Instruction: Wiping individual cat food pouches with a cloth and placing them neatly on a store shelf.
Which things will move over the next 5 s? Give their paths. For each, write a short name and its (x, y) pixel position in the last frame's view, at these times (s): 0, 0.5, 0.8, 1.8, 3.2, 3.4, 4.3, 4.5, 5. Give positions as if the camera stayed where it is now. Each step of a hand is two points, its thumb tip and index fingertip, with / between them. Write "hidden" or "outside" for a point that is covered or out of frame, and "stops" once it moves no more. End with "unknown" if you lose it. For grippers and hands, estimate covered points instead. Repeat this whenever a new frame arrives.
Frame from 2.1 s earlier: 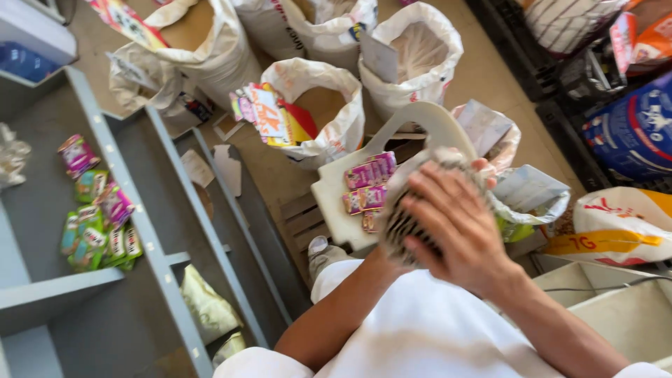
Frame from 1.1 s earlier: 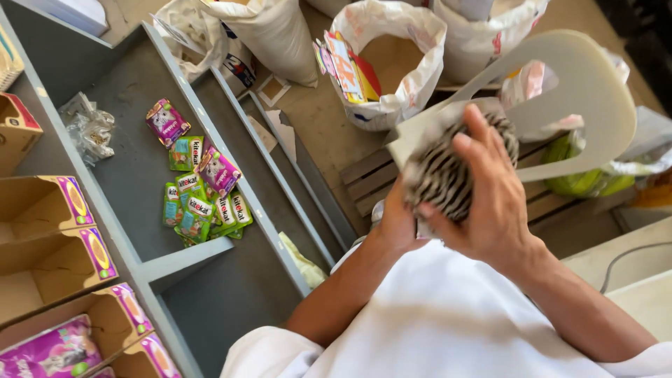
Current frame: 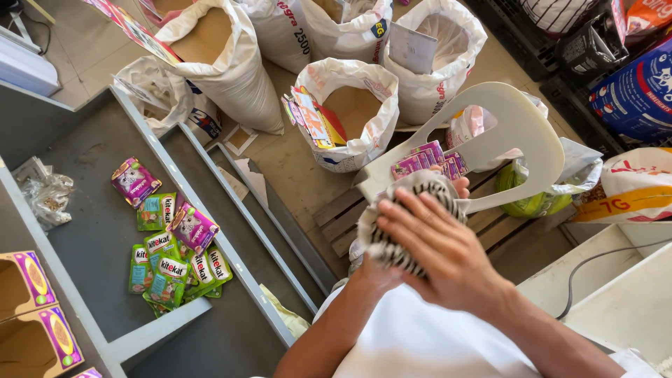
zebra-striped gray cloth: (410, 223) (421, 225) (412, 238) (396, 226) (419, 232) (449, 241) (407, 235) (413, 232) (410, 207)
purple Whiskas pouch: hidden (417, 193) (412, 200) (392, 192) (365, 208) (372, 205) (388, 195) (405, 194) (391, 194)
left hand: (401, 201)/(450, 183) (400, 206)/(438, 186) (381, 200)/(421, 180) (341, 194)/(401, 151) (314, 198)/(345, 146) (318, 200)/(355, 144) (338, 197)/(387, 171) (384, 206)/(412, 162) (385, 195)/(405, 168)
right hand: (385, 264)/(384, 210) (402, 263)/(401, 208) (395, 272)/(391, 219) (379, 266)/(373, 217) (425, 257)/(409, 226) (457, 217)/(445, 217) (401, 272)/(385, 234) (399, 257)/(383, 219) (397, 245)/(390, 195)

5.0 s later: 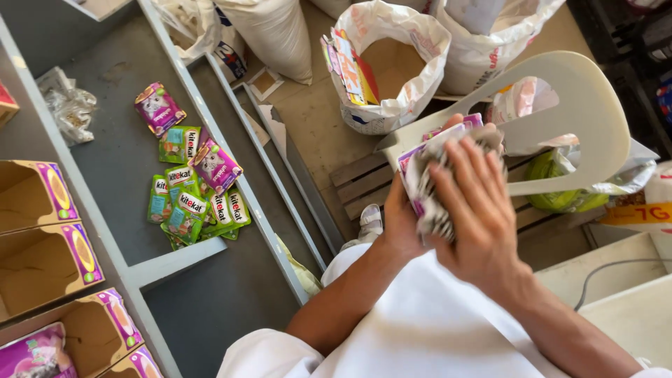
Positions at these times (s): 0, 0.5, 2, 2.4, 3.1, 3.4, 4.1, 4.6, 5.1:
zebra-striped gray cloth: (449, 184) (495, 165) (532, 199) (553, 222) (543, 190) (561, 176) (580, 202) (625, 179) outside
purple Whiskas pouch: (425, 166) (473, 171) (482, 212) (500, 177) (510, 185) (525, 197) (543, 162) (578, 171) outside
left hand: (419, 166)/(448, 140) (465, 164)/(498, 140) (439, 234)/(483, 188) (454, 229)/(499, 182) (457, 216)/(518, 178) (467, 208)/(529, 175) (492, 200)/(551, 167) (517, 187)/(579, 151) (620, 153)/outside
right hand: (423, 221)/(430, 166) (477, 205)/(489, 143) (533, 242)/(509, 192) (550, 255)/(526, 210) (553, 218)/(532, 180) (568, 215)/(552, 166) (579, 230)/(562, 191) (625, 222)/(626, 163) outside

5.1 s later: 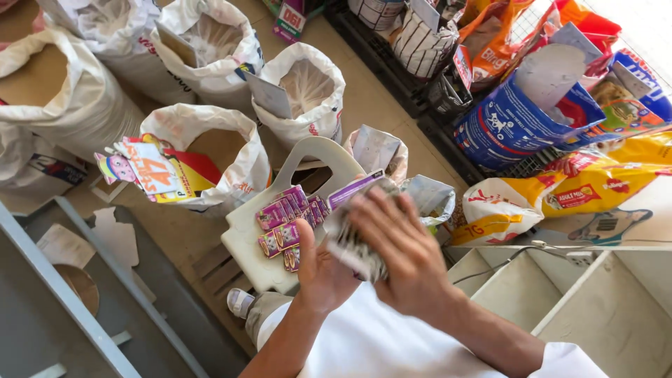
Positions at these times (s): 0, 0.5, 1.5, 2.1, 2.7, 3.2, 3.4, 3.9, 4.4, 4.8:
zebra-striped gray cloth: (359, 233) (341, 256) (255, 263) (259, 269) (271, 277) (281, 265) (304, 218) (303, 244) (305, 268) (295, 223)
purple Whiskas pouch: (357, 197) (332, 210) (243, 243) (239, 248) (211, 261) (220, 254) (232, 260) (251, 247) (240, 239) (217, 257)
left hand: (298, 224)/(363, 202) (272, 233)/(324, 197) (202, 283)/(237, 227) (208, 268)/(248, 221) (167, 286)/(198, 221) (172, 278)/(207, 214) (182, 274)/(218, 215) (211, 254)/(242, 206) (192, 253)/(223, 201) (171, 269)/(205, 217)
right hand: (364, 261)/(351, 217) (341, 285)/(316, 242) (278, 294)/(235, 264) (283, 293)/(239, 268) (287, 303)/(250, 281) (305, 285)/(263, 260) (312, 235)/(284, 207) (331, 271)/(282, 239) (322, 288)/(279, 263) (313, 248)/(281, 216)

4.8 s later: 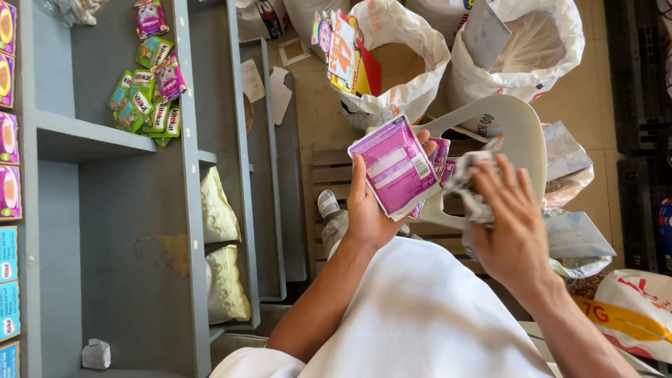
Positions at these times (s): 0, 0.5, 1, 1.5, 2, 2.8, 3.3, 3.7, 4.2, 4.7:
zebra-striped gray cloth: (478, 184) (407, 199) (354, 214) (371, 206) (265, 214) (208, 193) (234, 182) (230, 191) (282, 208) (251, 176)
purple Whiskas pouch: (394, 167) (396, 168) (322, 192) (309, 216) (220, 230) hidden hidden hidden (192, 204) (171, 220)
left hand: (356, 152)/(406, 128) (348, 189)/(409, 168) (302, 212)/(340, 174) (295, 214)/(311, 196) (257, 214)/(273, 187) (219, 207)/(254, 177) (236, 200)/(275, 179) (232, 195)/(271, 183) (208, 191)/(225, 177) (205, 187)/(222, 146)
right hand: (473, 217)/(472, 169) (390, 223)/(393, 173) (337, 238)/(338, 196) (337, 203)/(350, 204) (274, 243)/(259, 178) (197, 199)/(193, 164) (224, 190)/(223, 148) (222, 217)/(221, 167) (252, 189)/(277, 187) (257, 185)/(244, 153)

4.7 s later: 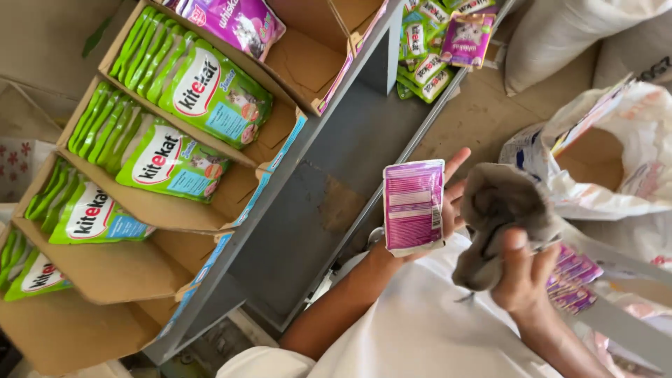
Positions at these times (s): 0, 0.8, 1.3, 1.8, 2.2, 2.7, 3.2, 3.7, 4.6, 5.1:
zebra-striped gray cloth: (502, 223) (459, 222) (432, 182) (395, 196) (395, 193) (391, 188) (388, 184) (418, 179) (517, 364) outside
purple Whiskas pouch: (414, 206) (403, 187) (366, 140) (321, 83) (310, 87) (280, 97) (286, 82) (304, 63) (304, 63) hidden
left hand: (428, 181)/(470, 156) (363, 198)/(353, 181) (358, 168)/(340, 121) (309, 87)/(284, 72) (286, 95)/(287, 82) (334, 120)/(327, 118) (335, 117)/(327, 103) (437, 159)/(422, 157) (441, 263)/(438, 260) (420, 281)/(420, 284)
right hand: (504, 237)/(513, 197) (446, 207)/(441, 181) (418, 189)/(415, 148) (416, 210)/(378, 168) (415, 209)/(378, 166) (404, 196)/(372, 159) (398, 199)/(374, 158) (407, 190)/(396, 145) (556, 366)/(539, 348) outside

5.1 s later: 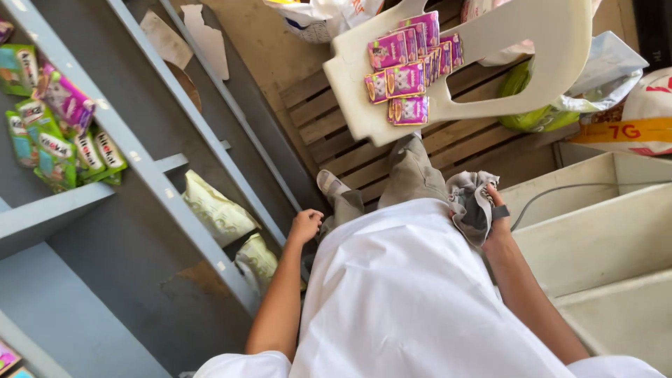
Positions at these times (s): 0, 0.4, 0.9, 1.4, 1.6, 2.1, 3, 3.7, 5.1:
zebra-striped gray cloth: (472, 206) (476, 165) (522, 203) (541, 190) (577, 179) outside (465, 117) (443, 156) (432, 141)
purple Whiskas pouch: (387, 50) (387, 50) (405, 64) (448, 37) (529, 27) (534, 126) hidden (478, 66) (437, 62)
left hand: (318, 219)/(323, 218) (362, 146)/(362, 140) (394, 82)/(386, 61) (431, 70)/(437, 57) (459, 62)/(505, 45) (418, 118)/(505, 51) (447, 120)/(543, 19) (441, 58)/outside (390, 67)/outside
right hand: (483, 182)/(466, 188) (463, 147)/(463, 150) (525, 185)/(518, 191) (566, 166)/(535, 173) (631, 182)/(628, 161) outside (423, 160)/(479, 72) (394, 201)/(451, 124) (389, 187)/(445, 88)

